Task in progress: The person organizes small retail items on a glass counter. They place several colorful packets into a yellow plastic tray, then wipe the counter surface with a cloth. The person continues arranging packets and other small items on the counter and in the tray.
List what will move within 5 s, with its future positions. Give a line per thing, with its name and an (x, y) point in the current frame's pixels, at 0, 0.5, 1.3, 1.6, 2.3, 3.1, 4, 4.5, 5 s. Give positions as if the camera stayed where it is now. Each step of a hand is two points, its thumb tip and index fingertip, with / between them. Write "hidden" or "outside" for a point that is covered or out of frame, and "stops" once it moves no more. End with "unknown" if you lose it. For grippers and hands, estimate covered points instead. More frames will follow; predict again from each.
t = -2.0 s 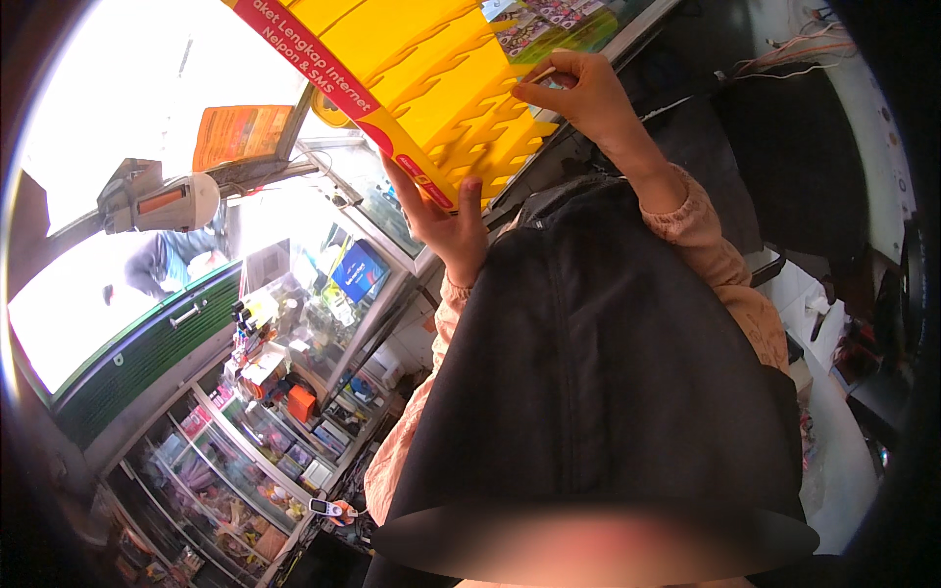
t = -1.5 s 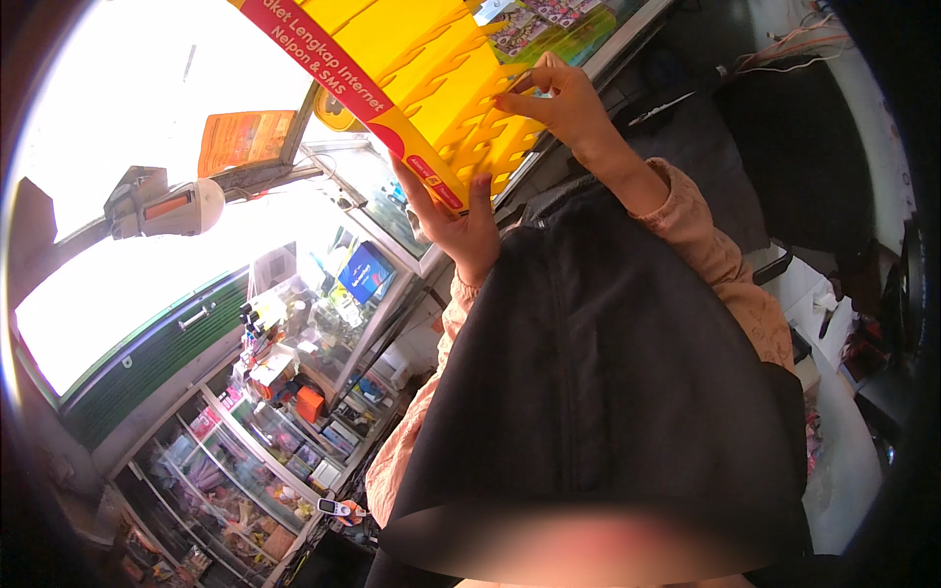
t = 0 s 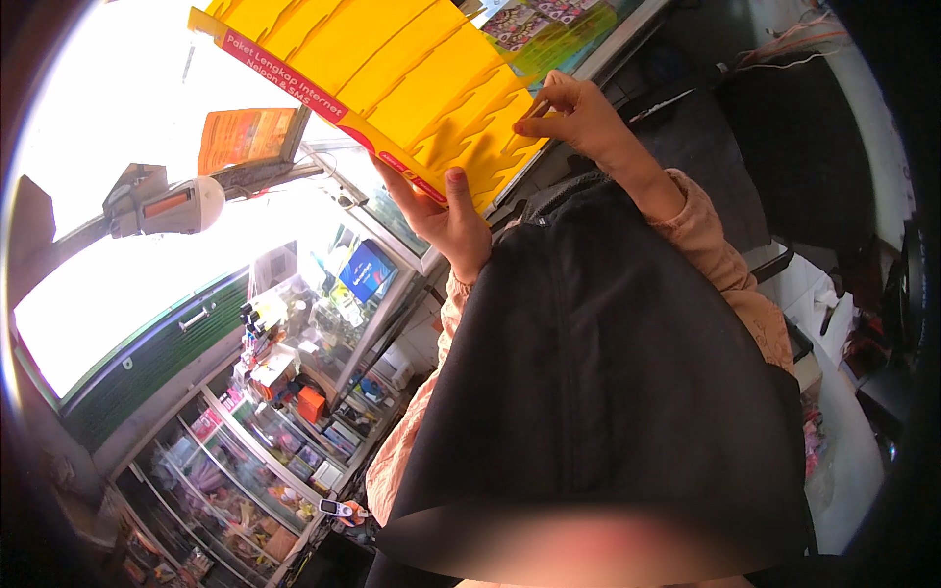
yellow tiered plastic display tray: (394, 71) (414, 80) (423, 85) (425, 83) (429, 85) (430, 82) (428, 81) (427, 81) (417, 68)
small thin wooden brush: (532, 110) (571, 50) (564, 49) (570, 51) (577, 44) (597, 64) (595, 60) (592, 53) (554, 58)
left hand: (455, 166)/(374, 155) (431, 164)/(373, 150) (447, 174)/(385, 153) (451, 174)/(384, 154) stops
right hand: (515, 131)/(526, 118) (551, 72)/(550, 56) (552, 54)/(562, 46) (554, 56)/(566, 50) (551, 63)/(562, 53) (578, 77)/(587, 66) (581, 65)/(591, 63) (574, 66)/(585, 56) (547, 71)/(563, 63)

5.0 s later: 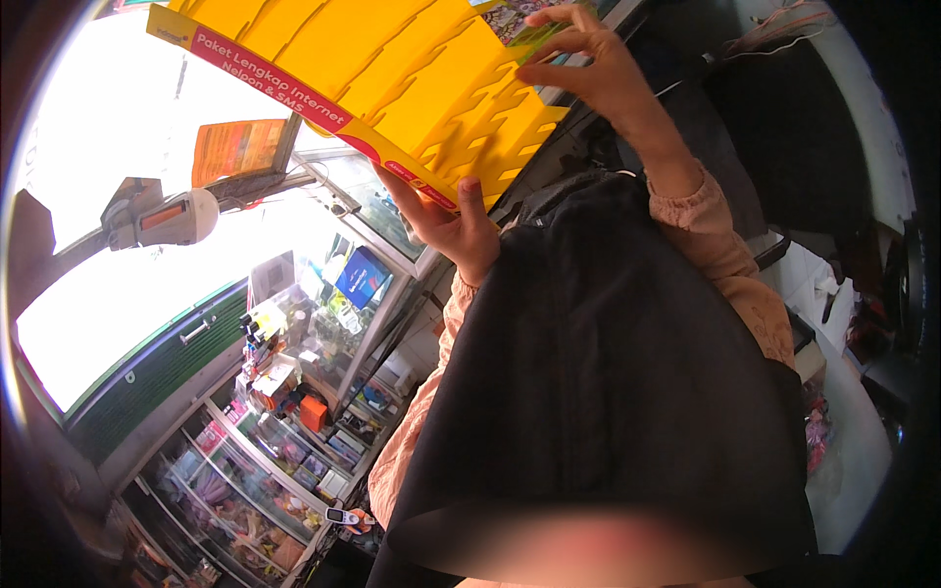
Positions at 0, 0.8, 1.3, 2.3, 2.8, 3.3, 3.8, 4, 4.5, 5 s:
yellow tiered plastic display tray: (397, 73) (387, 65) (380, 61) (362, 56) (370, 65) (381, 66) (421, 34) (436, 26) (453, 42) (461, 67)
small thin wooden brush: (532, 56) (524, 58) (494, 101) (512, 80) (527, 30) (574, 8) (555, 18) outside outside outside
left hand: (465, 172)/(372, 165) (472, 161)/(370, 162) (474, 160)/(370, 158) (469, 165)/(362, 169) (464, 178)/(363, 175) (463, 183)/(366, 176) (494, 171)/(403, 147) (497, 170)/(413, 142) (515, 179)/(430, 153) (526, 202)/(446, 187)
right hand: (525, 69)/(542, 60) (496, 82)/(505, 59) (475, 121)/(485, 49) (494, 91)/(508, 69) (519, 34)/(532, 27) (562, 8)/(568, 8) (542, 17)/outside outside outside outside

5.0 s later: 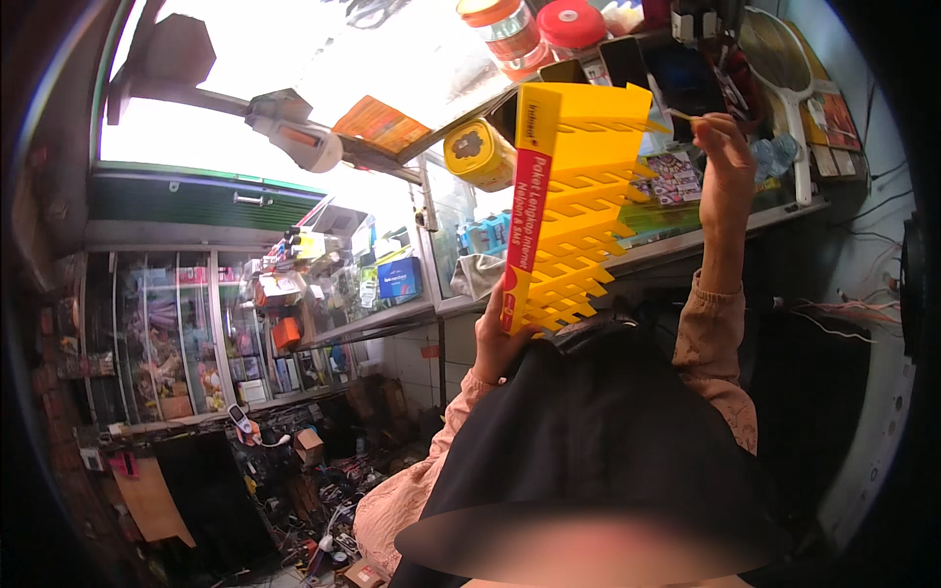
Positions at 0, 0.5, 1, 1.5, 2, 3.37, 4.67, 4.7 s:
yellow tiered plastic display tray: (570, 198) (368, 307) (404, 370) (427, 333) (374, 308) (422, 299) (397, 336) (399, 334)
small thin wooden brush: (682, 116) (587, 208) hidden hidden hidden (588, 208) hidden hidden
grey cloth: (476, 275) (476, 275) (460, 287) (365, 272) (495, 225) (490, 239) hidden hidden
lime green tray with purple packets: (669, 188) (669, 188) (669, 188) (669, 188) (669, 188) (669, 188) (515, 241) (509, 240)
left hand: (541, 324)/(497, 275) (410, 377)/(375, 364) (419, 417)/(404, 398) (446, 403)/(407, 379) (404, 379)/(374, 366) (445, 349)/(430, 339) (406, 390)/(404, 369) (406, 390)/(403, 368)
right hand: (690, 127)/(690, 119) (580, 202)/(584, 198) (488, 286)/(482, 268) (400, 251)/(390, 241) (512, 232)/(503, 221) (718, 198)/(720, 201) (576, 233)/(571, 233) (560, 235)/(557, 235)

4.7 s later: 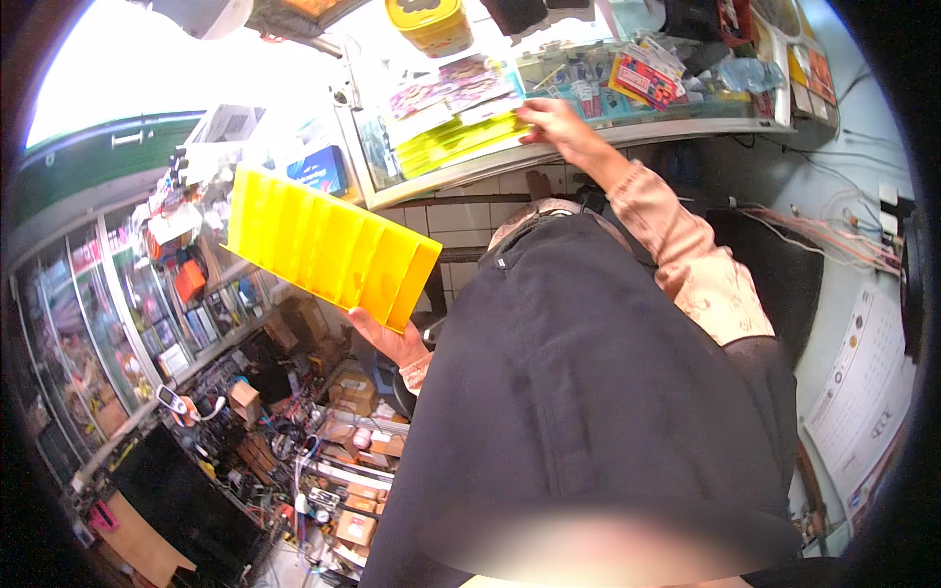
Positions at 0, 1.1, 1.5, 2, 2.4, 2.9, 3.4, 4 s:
yellow tiered plastic display tray: (332, 247) (475, 93) (538, 88) (604, 101) (608, 97) (595, 94) stops
lime green tray with purple packets: (459, 115) (437, 107) (429, 104) (429, 104) (429, 104) (429, 104) (429, 104) (438, 115)
bunch of colorful SIM packets: (647, 73) (632, 83) (691, 71) (743, 109) (749, 119) (730, 100) (665, 56) (602, 64)
left hand: (356, 318)/(341, 289) (404, 183)/(383, 135) (462, 149)/(448, 106) (545, 106)/(542, 79) (552, 91)/(562, 64) (544, 72)/(551, 55) (423, 101)/(413, 88) (387, 147)/(395, 144)
right hand: (525, 108)/(517, 110) (623, 98)/(653, 62) (684, 87)/(702, 68) (743, 119)/(761, 110) (751, 128)/(769, 124) (741, 109)/(757, 98) (683, 62)/(691, 38) (627, 59)/(632, 32)

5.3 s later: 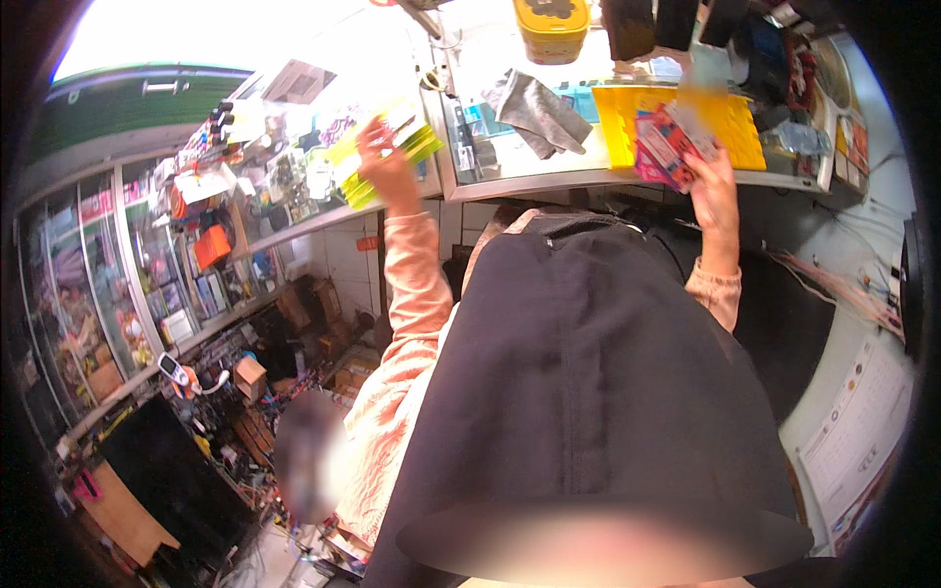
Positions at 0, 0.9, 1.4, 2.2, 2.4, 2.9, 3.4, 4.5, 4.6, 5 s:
grey cloth: (538, 113) (536, 112) (458, 148) (495, 103) (496, 109) (506, 110) (508, 113) (449, 139) (447, 138) (453, 133)
lime green tray with purple packets: (379, 154) (417, 125) stops
bunch of colorful SIM packets: (672, 144) (606, 104) (561, 130) (580, 123) stops
red patterned Simpati packet: hidden hidden (539, 107) (597, 101) (633, 95) (684, 84) (642, 105) (629, 105) (632, 94) (632, 104)
left hand: (393, 137)/(385, 126) (542, 126)/(539, 104) (427, 152)/(422, 136) (443, 102)/(439, 100) (437, 104)/(432, 101) (449, 119)/(447, 118) (451, 123)/(451, 124) (370, 156)/(372, 124) (370, 159)/(371, 130) (380, 156)/(383, 129)
right hand: (689, 155)/(701, 131) (583, 144)/(568, 123) (557, 100)/(559, 88) (631, 89)/(622, 86) (668, 101)/(656, 78) (702, 102)/(694, 86) (640, 126)/(630, 114) (645, 126)/(635, 99) (656, 111)/(645, 94) (659, 112)/(645, 97)

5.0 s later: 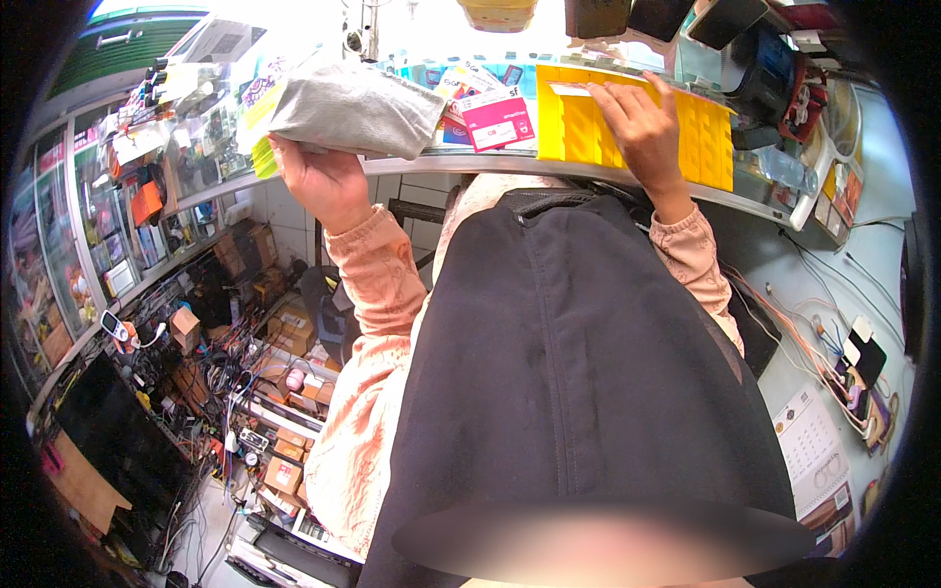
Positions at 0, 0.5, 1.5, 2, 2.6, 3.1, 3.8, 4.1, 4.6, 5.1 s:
grey cloth: (353, 109) (356, 107) (361, 109) (340, 113) (364, 111) (379, 108) stops
pink Smartfren packet: (498, 119) (498, 119) (464, 91) (374, 119) (385, 99) (436, 66) (683, 103) (663, 111) (652, 105) (641, 101)
left hand: (266, 140)/(275, 107) (271, 138)/(279, 108) (286, 141)/(292, 110) (316, 129)/(338, 97) (309, 130)/(308, 113) (318, 122)/(322, 101) (299, 142)/(308, 116) (299, 135)/(309, 110) (301, 139)/(308, 115) (299, 140)/(303, 117)
right hand: (612, 105)/(597, 85) (570, 129)/(566, 106) (482, 106)/(478, 85) (365, 99)/(381, 69) (432, 116)/(409, 95) (444, 71)/(441, 44) (694, 123)/(687, 97) (669, 120)/(666, 106) (657, 120)/(656, 104) (655, 119)/(646, 100)

